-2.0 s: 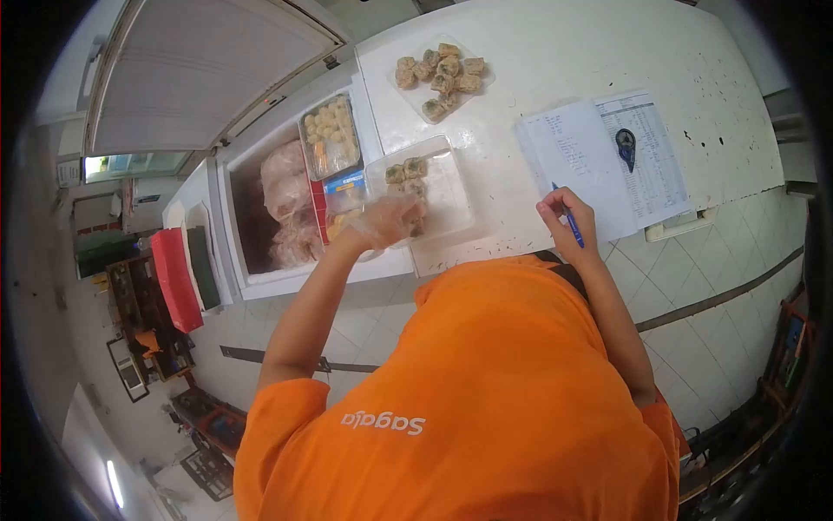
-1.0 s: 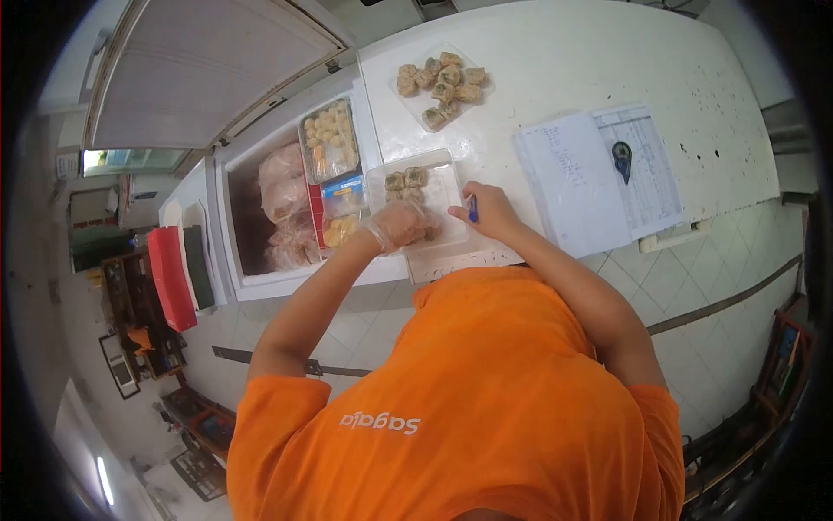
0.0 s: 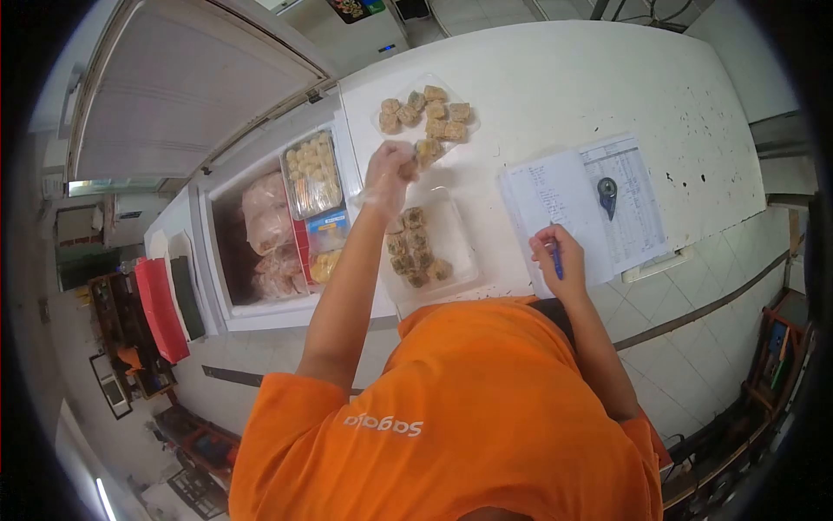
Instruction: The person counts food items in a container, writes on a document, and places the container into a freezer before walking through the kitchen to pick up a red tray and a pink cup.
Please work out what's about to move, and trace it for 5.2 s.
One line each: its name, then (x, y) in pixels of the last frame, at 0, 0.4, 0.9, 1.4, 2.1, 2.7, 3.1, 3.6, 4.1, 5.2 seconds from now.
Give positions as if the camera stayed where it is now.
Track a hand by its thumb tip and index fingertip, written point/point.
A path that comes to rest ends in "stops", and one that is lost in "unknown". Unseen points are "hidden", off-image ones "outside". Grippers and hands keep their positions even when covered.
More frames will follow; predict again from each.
blue pen: (556, 254) (547, 256) (573, 277) (574, 276) (579, 279) (572, 283) (586, 288) (596, 287) (579, 285) (578, 291)
green-topped dumpling pair: (428, 151) (428, 151) (428, 151) (428, 151) (428, 151) (428, 151) (429, 145) (390, 153) (424, 235) hidden
left hand: (403, 145)/(406, 146) (390, 126)/(384, 130) (389, 162)/(377, 156) (414, 184)/(408, 180) (450, 251)/(436, 240) (445, 243)/(450, 233) (433, 146)/(419, 140) (412, 156)/(406, 155) (445, 231)/(427, 226) (425, 201)/(407, 181)
right hand: (533, 242)/(537, 243) (523, 242)/(526, 242) (554, 260)/(554, 262) (556, 261)/(556, 262) (559, 261)/(559, 260) (552, 268)/(552, 267) (567, 270)/(567, 269) (577, 267)/(577, 266) (559, 267)/(559, 268) (558, 274)/(558, 274)

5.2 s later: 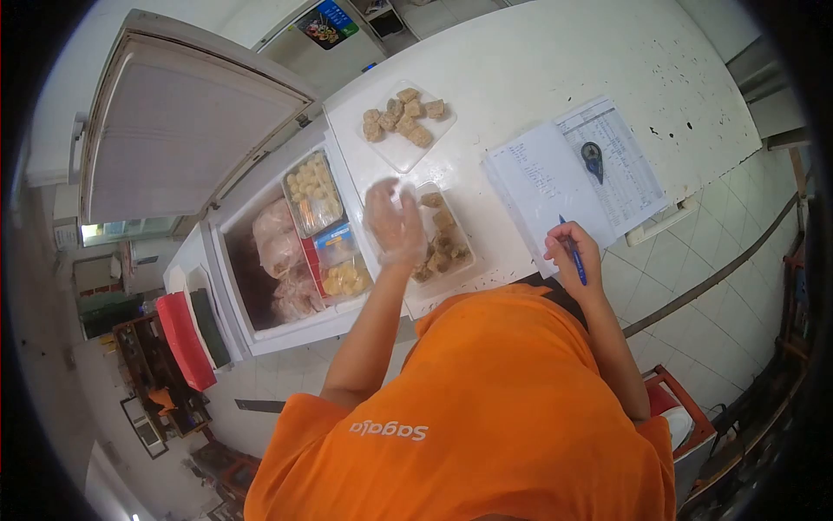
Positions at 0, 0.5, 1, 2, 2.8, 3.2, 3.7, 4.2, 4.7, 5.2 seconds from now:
blue pen: (574, 253) (587, 258) (575, 249) (560, 254) (550, 253) (555, 256) (573, 261) (558, 240) (546, 251) (546, 262)
tan dumpling pair: (414, 132) (406, 132) (404, 215) (407, 224) hidden hidden hidden hidden hidden hidden
tan dumpling pair: (374, 125) (374, 125) (374, 125) (374, 125) (374, 125) (374, 125) (367, 127) (395, 196) hidden hidden
left hand: (410, 193)/(391, 178) (424, 141)/(408, 121) (418, 216)/(416, 222) (386, 207)/(406, 207) (410, 210)/(400, 230) (388, 188)/(376, 190) (374, 125)/(365, 116) (374, 172)/(392, 180) (386, 196)/(407, 218) (421, 123)/(411, 111)
right hand: (549, 239)/(551, 240) (565, 244)/(566, 243) (553, 235)/(553, 235) (536, 242)/(538, 243) (523, 244)/(526, 243) (530, 244)/(532, 246) (550, 249)/(552, 250) (533, 229)/(536, 230) (519, 242)/(521, 242) (522, 253)/(524, 252)

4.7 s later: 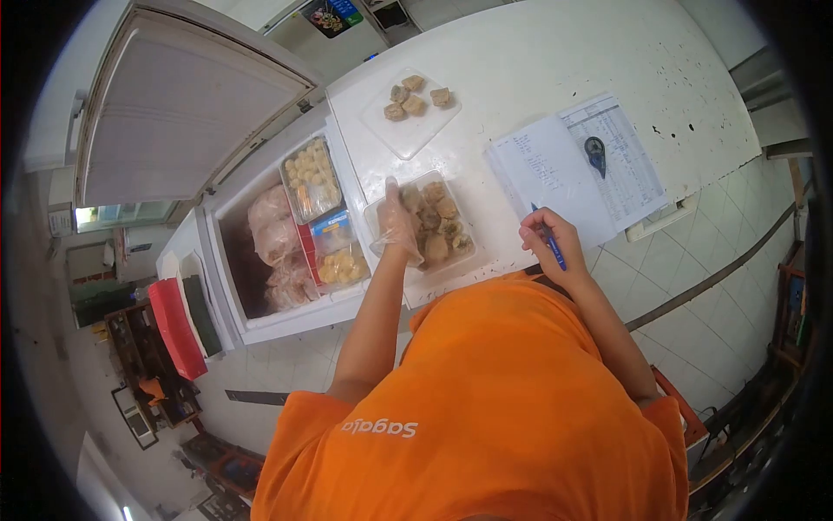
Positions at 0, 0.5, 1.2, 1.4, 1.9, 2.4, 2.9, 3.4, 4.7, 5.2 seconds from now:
clear plastic container lid: (409, 113) (409, 113) (409, 113) (409, 113) (409, 113) (409, 113) (409, 113) (409, 113) (410, 126) (428, 141)
blue pen: (551, 240) (550, 251) (554, 237) (545, 234) (565, 243) (578, 237) (577, 229) (588, 233) (449, 96) (473, 115)
tan dumpling: (441, 98) (441, 98) (441, 98) (441, 98) (441, 98) (441, 98) (441, 98) (413, 114) hidden hidden
tan dumpling: (414, 83) (414, 83) (414, 83) (414, 83) (414, 83) (414, 83) (414, 83) (414, 83) (410, 221) hidden
tan dumpling: (414, 106) (414, 106) (414, 106) (414, 106) (414, 106) (414, 106) (414, 106) (399, 116) hidden hidden
green-topped dumpling: (400, 94) (400, 94) (400, 94) (400, 94) (400, 94) (374, 117) hidden hidden hidden hidden
left hand: (388, 181)/(409, 204) (426, 110)/(417, 98) (438, 210)/(426, 196) (429, 209)/(422, 191) (407, 106)/(387, 83) (383, 117)/(378, 117) (426, 116)/(393, 98) (421, 112)/(409, 114) (415, 219)/(409, 206) (370, 249)/(370, 251)
right hand: (524, 230)/(526, 230) (526, 241)/(528, 241) (526, 225)/(528, 226) (516, 224)/(518, 224) (538, 231)/(541, 231) (555, 226)/(556, 227) (550, 217)/(552, 218) (565, 220)/(566, 220) (448, 91)/(447, 90) (473, 113)/(471, 106)

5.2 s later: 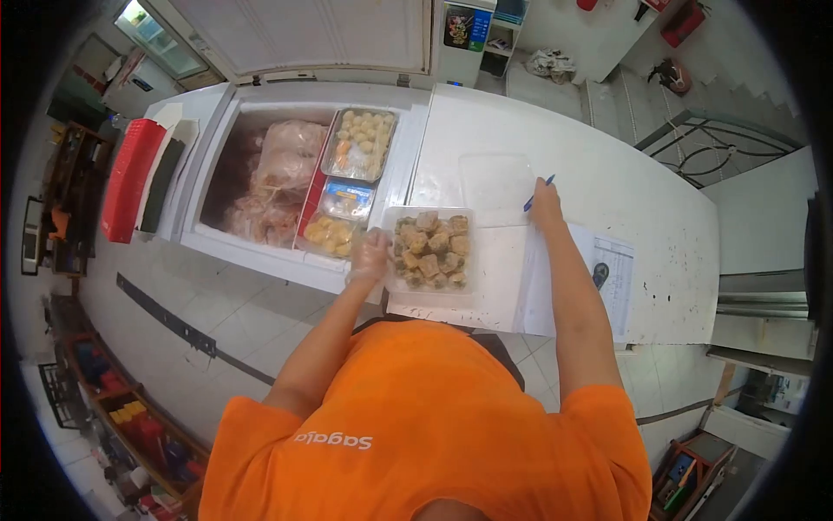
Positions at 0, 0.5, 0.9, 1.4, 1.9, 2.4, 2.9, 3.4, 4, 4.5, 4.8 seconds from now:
clear plastic food container: (429, 249) (361, 247) (310, 252) (428, 256) (446, 261) (449, 264) (447, 268) (436, 272) stops
clear plastic container lid: (497, 189) (429, 230) (359, 217) (441, 257) (449, 268) (454, 267) (534, 264) (514, 260) (506, 238) (462, 270) (441, 273)
blue pen: (538, 194) (477, 239) (395, 215) (456, 211) (455, 222) (490, 249) (588, 265) (573, 259) (572, 245) (508, 238) (477, 238)
left hand: (390, 239)/(385, 240) (320, 248)/(324, 247) (267, 263)/(272, 263) (384, 240)/(384, 241) (414, 243)/(411, 223) (447, 254)/(442, 227) (433, 253)/(441, 240) (432, 255)/(436, 239) (404, 255)/(396, 256) (403, 235)/(398, 229) (431, 255)/(413, 222)
right hand: (539, 193)/(540, 187) (478, 241)/(476, 222) (399, 204)/(386, 197) (442, 211)/(437, 206) (449, 222)/(446, 213) (477, 240)/(485, 228) (575, 247)/(579, 245) (561, 240)/(563, 238) (559, 225)/(560, 228) (492, 231)/(494, 230) (462, 233)/(465, 231)

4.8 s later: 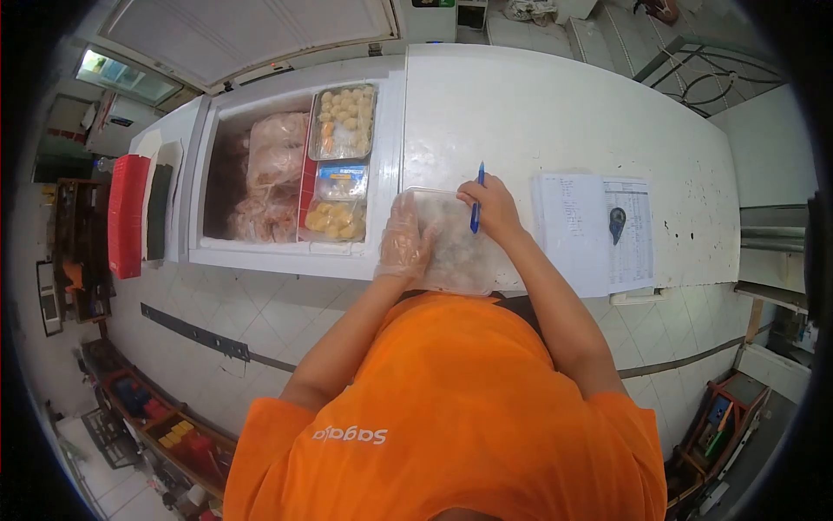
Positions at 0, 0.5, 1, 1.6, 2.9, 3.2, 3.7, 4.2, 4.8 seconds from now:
clear plastic food container: (445, 238) (439, 233) (442, 241) (333, 234) (281, 211) (278, 213) (278, 213) hidden hidden
clear plastic container lid: (446, 241) (440, 236) (443, 238) (333, 232) (281, 210) (279, 212) (279, 212) hidden hidden
blue pen: (478, 198) (473, 200) (504, 211) (460, 223) (505, 255) (509, 254) (548, 317) (514, 285) (539, 377)
white chest freezer lid: (245, 31) (245, 31) (245, 31) (245, 31) (245, 31) (245, 31) outside (265, 141) (297, 163)
left hand: (433, 224)/(407, 193) (415, 202)/(400, 183) (415, 244)/(386, 231) (299, 253)/(301, 251) (279, 236)/(263, 206) (236, 88)/(222, 74) unknown
right hand: (460, 195)/(464, 192) (460, 193)/(465, 192) (492, 186)/(495, 187) (444, 202)/(445, 197) (497, 232)/(500, 230) (503, 227)/(503, 226) (552, 287)/(549, 286) (499, 263)/(500, 267) (527, 364)/(528, 356)

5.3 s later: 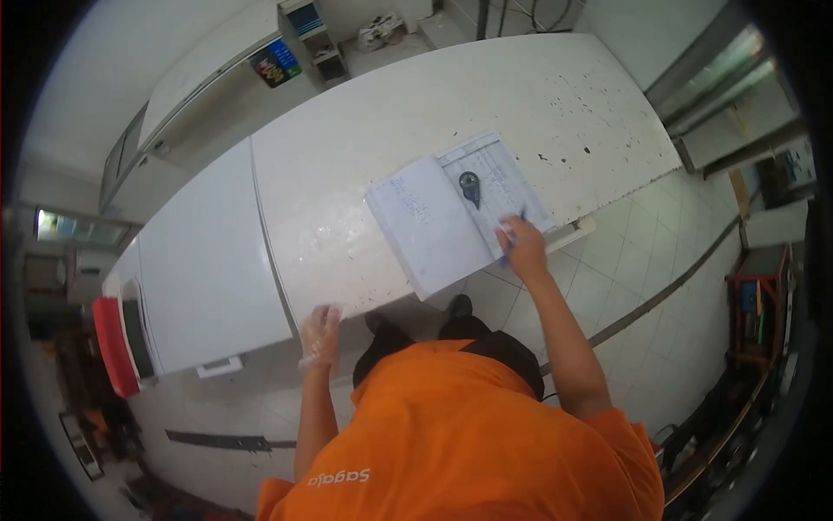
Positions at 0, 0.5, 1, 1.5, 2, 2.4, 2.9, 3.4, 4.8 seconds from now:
blue pen: (513, 237) (476, 160) (458, 198) (433, 228) (462, 227) (444, 211) (451, 188) (437, 178) (430, 177)
correction tape dispenser: (470, 188) (474, 152) (451, 122) stops
left hand: (333, 310)/(329, 311) (320, 384)/(328, 385) (336, 352)/(342, 353) (333, 379)/(339, 384) (332, 405)/(340, 408) (326, 392)/(334, 396) (327, 401)/(335, 406) (328, 410)/(335, 415) (330, 421)/(340, 426)
right hand: (498, 232)/(502, 224) (472, 156)/(471, 153) (438, 186)/(435, 186) (420, 227)/(422, 224) (445, 222)/(447, 217) (431, 211)/(433, 205) (435, 187)/(436, 182) (419, 178)/(422, 175) (416, 179)/(422, 177)

